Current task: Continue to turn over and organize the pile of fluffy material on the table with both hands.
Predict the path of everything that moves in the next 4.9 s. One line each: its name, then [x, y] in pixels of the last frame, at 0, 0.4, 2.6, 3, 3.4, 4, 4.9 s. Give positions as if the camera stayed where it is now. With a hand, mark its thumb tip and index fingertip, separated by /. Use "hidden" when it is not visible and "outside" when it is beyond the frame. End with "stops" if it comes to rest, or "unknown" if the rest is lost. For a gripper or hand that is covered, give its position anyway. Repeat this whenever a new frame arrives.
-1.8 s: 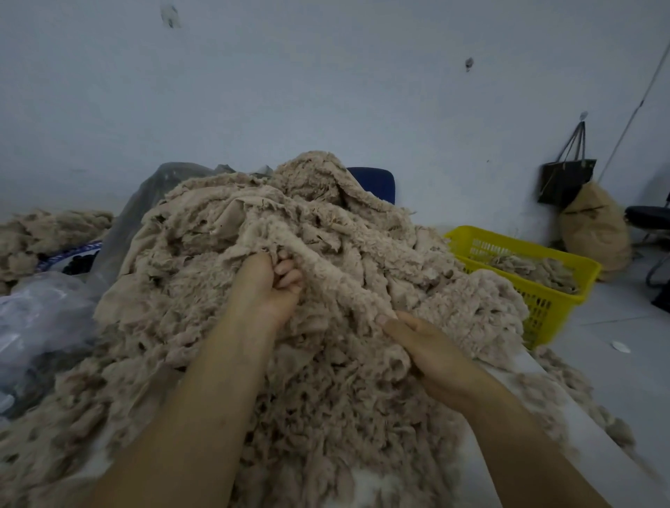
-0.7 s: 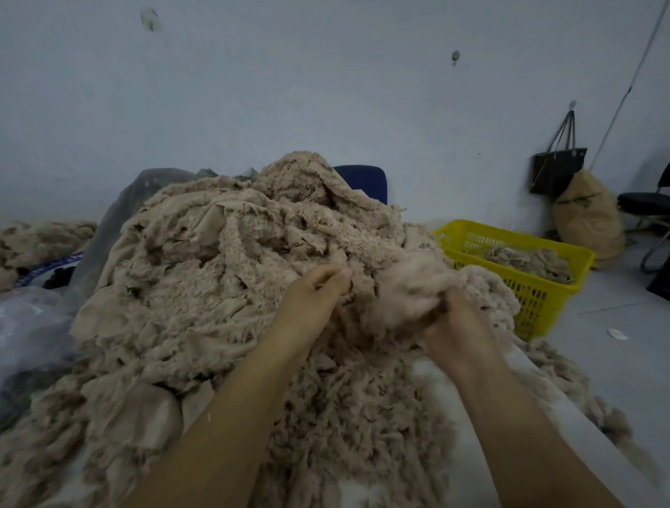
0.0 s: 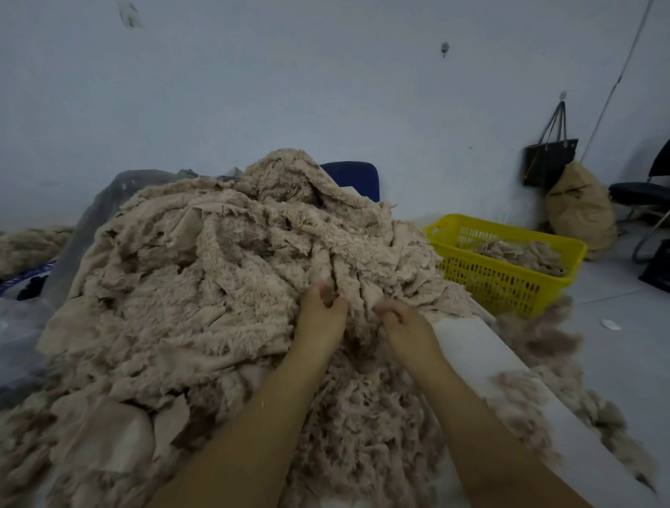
beige plush fabric piece: [358, 299] [360, 316] [322, 336] [317, 325] [308, 345] [298, 358] [312, 331]
left hand: [342, 293]/[334, 283] [365, 300]/[362, 330] [323, 284]/[345, 315] [269, 280]/[293, 286] [316, 309]/[325, 307] [291, 326]/[305, 326] [293, 302]/[317, 305]
right hand: [386, 309]/[373, 304] [370, 283]/[353, 300] [341, 269]/[317, 286] [375, 278]/[352, 294] [318, 289]/[288, 323] [334, 289]/[310, 318] [346, 286]/[312, 300]

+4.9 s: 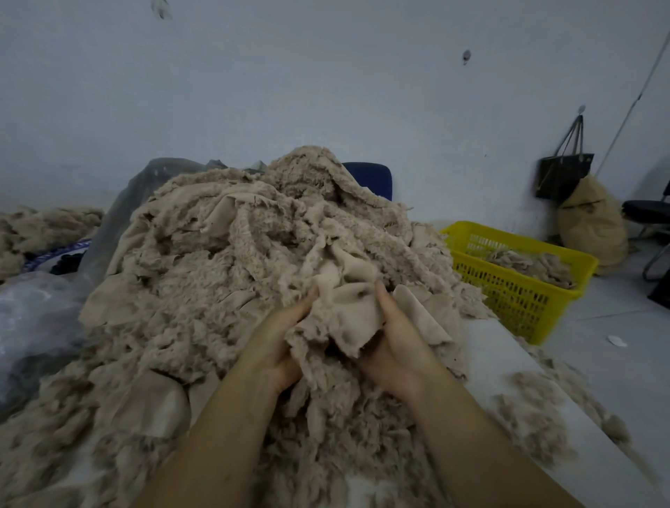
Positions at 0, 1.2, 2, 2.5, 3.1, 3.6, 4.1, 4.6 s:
beige plush fabric piece: [340, 319] [324, 322] [339, 364] [331, 358] [346, 333] [389, 311] [378, 301] [366, 308]
left hand: [325, 291]/[349, 295] [298, 269]/[328, 289] [337, 285]/[338, 290] [317, 288]/[327, 292] [347, 252]/[365, 271] [393, 313]/[398, 308] [355, 261]/[361, 272] [327, 261]/[351, 266]
right hand: [375, 279]/[339, 291] [379, 281]/[368, 328] [338, 290]/[316, 301] [373, 270]/[324, 303] [317, 330]/[306, 338] [429, 283]/[409, 289] [401, 297]/[397, 310] [407, 267]/[400, 262]

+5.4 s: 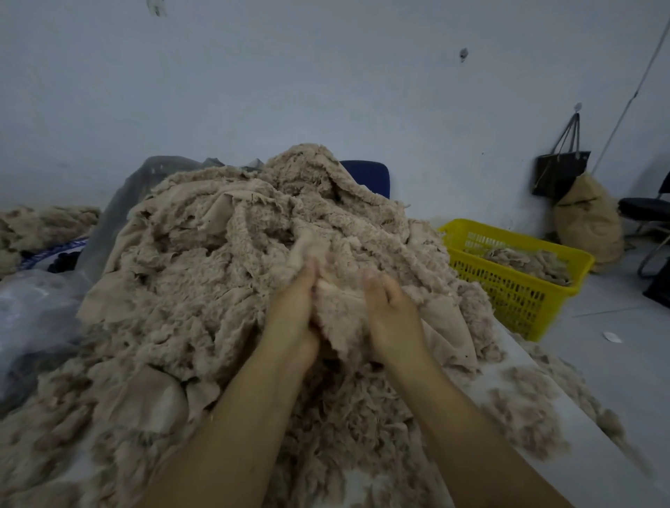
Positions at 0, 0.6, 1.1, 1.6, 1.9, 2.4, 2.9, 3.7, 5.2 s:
beige plush fabric piece: [340, 309] [377, 311] [374, 315] [338, 305] [347, 300] [318, 331] [311, 311] [353, 289] [289, 304]
left hand: [317, 256]/[333, 255] [370, 276]/[390, 303] [359, 293]/[363, 305] [320, 265]/[318, 291] [302, 259]/[329, 273] [242, 263]/[272, 255] [299, 257]/[337, 268] [349, 288]/[359, 310] [235, 264]/[263, 264]
right hand: [366, 270]/[354, 295] [416, 242]/[398, 247] [437, 267]/[425, 264] [408, 265]/[405, 276] [380, 265]/[365, 288] [456, 255]/[435, 254] [317, 308]/[327, 335] [361, 266]/[357, 281] [375, 293]/[395, 321]

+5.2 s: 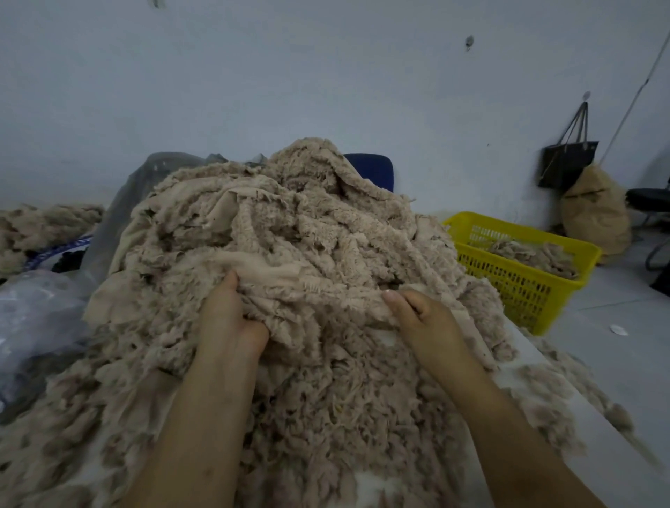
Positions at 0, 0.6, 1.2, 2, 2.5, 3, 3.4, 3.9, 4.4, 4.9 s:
beige plush fabric piece: [298, 304] [332, 316] [312, 312] [325, 313] [330, 307] [367, 337] [325, 321] [313, 314] [369, 353] [416, 313]
left hand: [243, 263]/[271, 262] [332, 279]/[345, 294] [267, 251]/[284, 246] [257, 250]/[295, 262] [272, 251]/[294, 254] [372, 283]/[376, 286] [326, 263]/[335, 272] [311, 252]/[325, 266] [420, 247]/[409, 300] [420, 255]/[420, 274]
right hand: [386, 292]/[406, 321] [379, 318]/[368, 331] [405, 306]/[397, 316] [469, 284]/[454, 296] [417, 266]/[416, 285] [383, 277]/[401, 304] [403, 276]/[412, 312] [420, 288]/[427, 310] [376, 315]/[365, 317] [408, 298]/[399, 297]

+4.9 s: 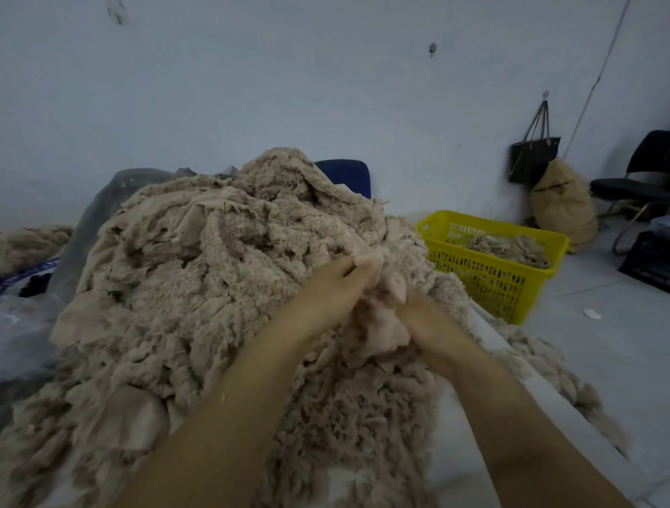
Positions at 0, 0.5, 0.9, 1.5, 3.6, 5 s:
beige plush fabric piece: hidden [378, 285] [367, 292] [345, 311] [279, 320] [395, 288]
left hand: [377, 254]/[380, 272] [406, 338]/[401, 321] [373, 312]/[374, 298] [282, 274]/[287, 295] [233, 234]/[261, 262] [337, 275]/[359, 288]
right hand: [372, 296]/[363, 295] [434, 300]/[418, 309] [371, 289]/[370, 298] [402, 278]/[399, 289] [303, 294]/[296, 289] [401, 260]/[383, 280]

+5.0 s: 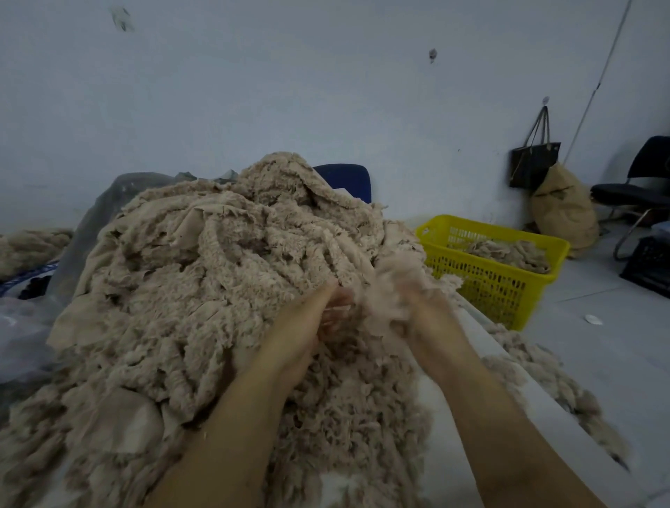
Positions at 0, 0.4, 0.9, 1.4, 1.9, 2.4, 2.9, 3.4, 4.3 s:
beige plush fabric piece: [348, 262] [365, 312] [329, 315] [321, 306] [292, 300] [334, 293] [279, 278] [334, 331] [327, 325]
left hand: [333, 280]/[354, 294] [357, 305]/[365, 314] [306, 280]/[317, 280] [252, 275]/[272, 271] [251, 265]/[280, 266] [342, 275]/[340, 292] [228, 249]/[245, 257] [350, 312]/[358, 313] [304, 262]/[332, 301]
right hand: [396, 266]/[378, 286] [381, 308]/[381, 317] [344, 303]/[353, 333] [391, 282]/[389, 300] [312, 290]/[319, 291] [339, 286]/[349, 309] [357, 313]/[378, 341] [330, 287]/[320, 303] [335, 294]/[324, 303]

